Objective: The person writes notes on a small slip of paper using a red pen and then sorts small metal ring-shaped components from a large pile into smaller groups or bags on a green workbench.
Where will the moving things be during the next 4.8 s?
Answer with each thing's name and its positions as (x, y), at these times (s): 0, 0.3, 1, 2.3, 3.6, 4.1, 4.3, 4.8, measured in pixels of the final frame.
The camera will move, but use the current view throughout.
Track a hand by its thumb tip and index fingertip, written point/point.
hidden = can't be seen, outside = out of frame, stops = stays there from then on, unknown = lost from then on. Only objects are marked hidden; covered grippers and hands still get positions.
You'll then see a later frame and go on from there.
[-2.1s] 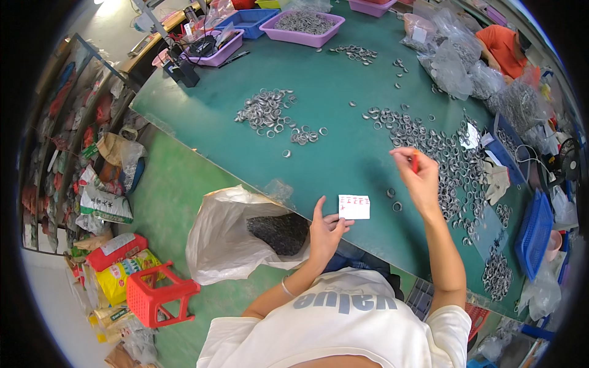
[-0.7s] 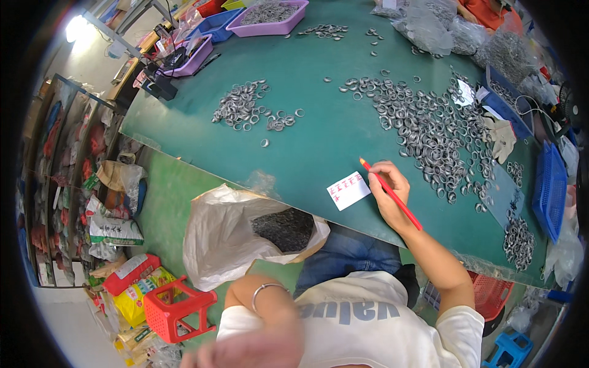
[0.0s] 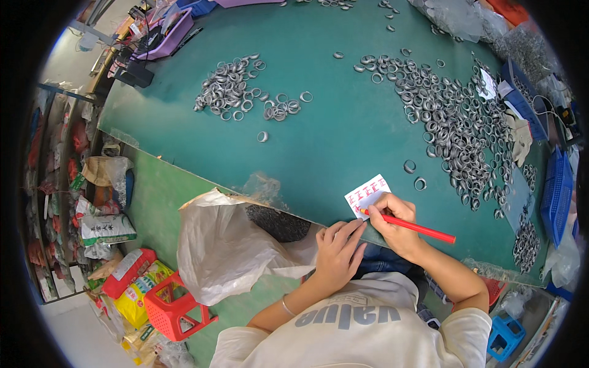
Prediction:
red pen: (408, 225) (407, 230) (406, 234) (413, 214) (417, 233) (414, 219) (409, 220) (408, 222)
left hand: (361, 247)/(364, 225) (362, 247)/(364, 226) (362, 248)/(366, 227) (363, 242)/(359, 218) (374, 239)/(381, 240) (363, 247)/(367, 237) (361, 245)/(365, 231) (360, 244)/(365, 230)
right hand: (369, 209)/(375, 212) (366, 213)/(375, 217) (366, 213)/(374, 218) (394, 210)/(388, 219) (383, 235)/(382, 235) (373, 212)/(374, 213) (368, 212)/(371, 213) (367, 215)/(370, 215)

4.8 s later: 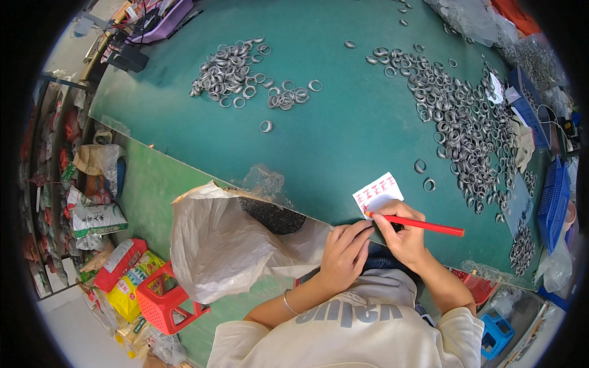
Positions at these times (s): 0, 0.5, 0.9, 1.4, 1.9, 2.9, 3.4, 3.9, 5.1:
white paper slip with red marks: (378, 195) (378, 194) (378, 195) (377, 195) (377, 195) (374, 193) (437, 196) (539, 168) (537, 160)
red pen: (416, 224) (416, 225) (414, 225) (418, 224) (424, 214) (406, 223) (480, 239) (543, 186) (531, 160)
left hand: (365, 243)/(371, 229) (366, 242)/(372, 230) (367, 242)/(372, 227) (367, 242)/(373, 228) (366, 241)/(374, 229) (363, 212)/(352, 171) (408, 219)/(421, 170) unknown
right hand: (374, 214)/(377, 215) (376, 213)/(380, 214) (374, 215)/(378, 217) (379, 212)/(383, 214) (385, 206)/(384, 209) (387, 196)/(394, 180) (452, 200)/(463, 191) (539, 172)/(542, 171) (533, 161)/(535, 155)

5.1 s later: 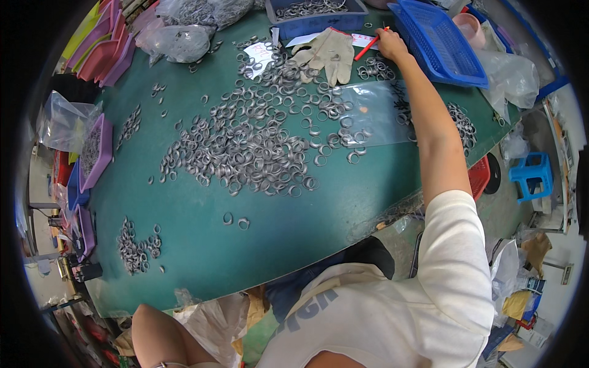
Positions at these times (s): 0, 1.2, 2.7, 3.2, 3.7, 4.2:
red pen: (370, 45) (352, 55) stops
small pile of metal rings: (134, 248) (134, 248) (143, 233) (147, 245) (166, 246) (164, 252)
left hand: outside outside (132, 251)/(127, 252) (139, 251)/(131, 245) (154, 251)/(140, 244) (126, 232)/(128, 225)
right hand: (378, 41)/(375, 32) (297, 175)/(286, 138) (147, 228)/(135, 214) (144, 244)/(136, 231) (165, 245)/(154, 230) (155, 229)/(152, 218)

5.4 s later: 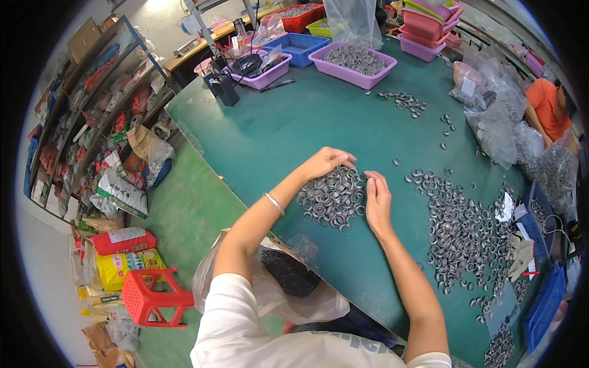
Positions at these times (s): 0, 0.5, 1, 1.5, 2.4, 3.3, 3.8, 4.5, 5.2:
few metal rings: hidden hidden (355, 186) (354, 185) (364, 221) (312, 287) hidden hidden hidden
metal ring: hidden hidden hidden hidden hidden hidden (365, 214) (313, 267) hidden
left hand: (348, 155)/(354, 158) (322, 301)/(327, 288) (341, 324)/(343, 308) (341, 323)/(344, 307) (342, 323)/(347, 310) stops
right hand: (369, 180)/(365, 173) (357, 192)/(357, 183) (347, 189)/(350, 176) (347, 191)/(355, 178) (362, 226)/(369, 216) (317, 269)/(317, 259) (365, 214)/(366, 212) (316, 268)/(314, 262) (339, 210)/(339, 203)

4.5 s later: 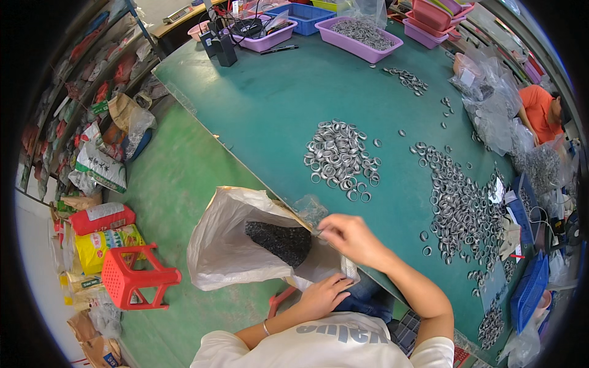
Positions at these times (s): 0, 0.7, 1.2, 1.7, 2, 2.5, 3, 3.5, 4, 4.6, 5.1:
metal ring: hidden (345, 169) (353, 161) (383, 190) (389, 201) (397, 219) hidden hidden hidden hidden hidden
few metal rings: hidden hidden hidden hidden hidden hidden hidden (375, 177) (384, 175) (387, 176) (373, 172)
right hand: (324, 234)/(322, 228) (346, 175)/(346, 167) (351, 158)/(350, 165) (393, 175)/(388, 194) (398, 183)/(395, 208) (406, 207)/(403, 221) (510, 189)/(508, 184) (375, 185)/(378, 175) (382, 180)/(386, 177) (383, 183)/(388, 182) (373, 178)/(377, 172)

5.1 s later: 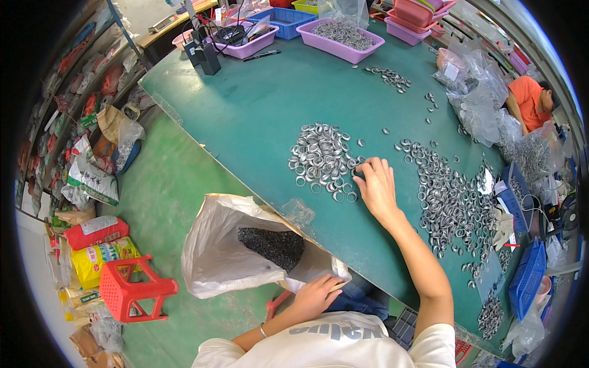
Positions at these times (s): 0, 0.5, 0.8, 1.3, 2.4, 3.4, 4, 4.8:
few metal rings: (357, 172) (352, 196) (342, 204) hidden hidden hidden hidden hidden
metal ring: hidden hidden hidden (343, 191) (312, 238) hidden hidden hidden
few metal rings: hidden hidden hidden hidden hidden (337, 190) (342, 174) hidden
right hand: (358, 178)/(361, 172) (355, 203)/(356, 198) (339, 213)/(343, 207) (346, 194)/(348, 189) (315, 247)/(313, 238) (338, 197)/(340, 193) (342, 179)/(342, 174) (334, 176)/(346, 171)

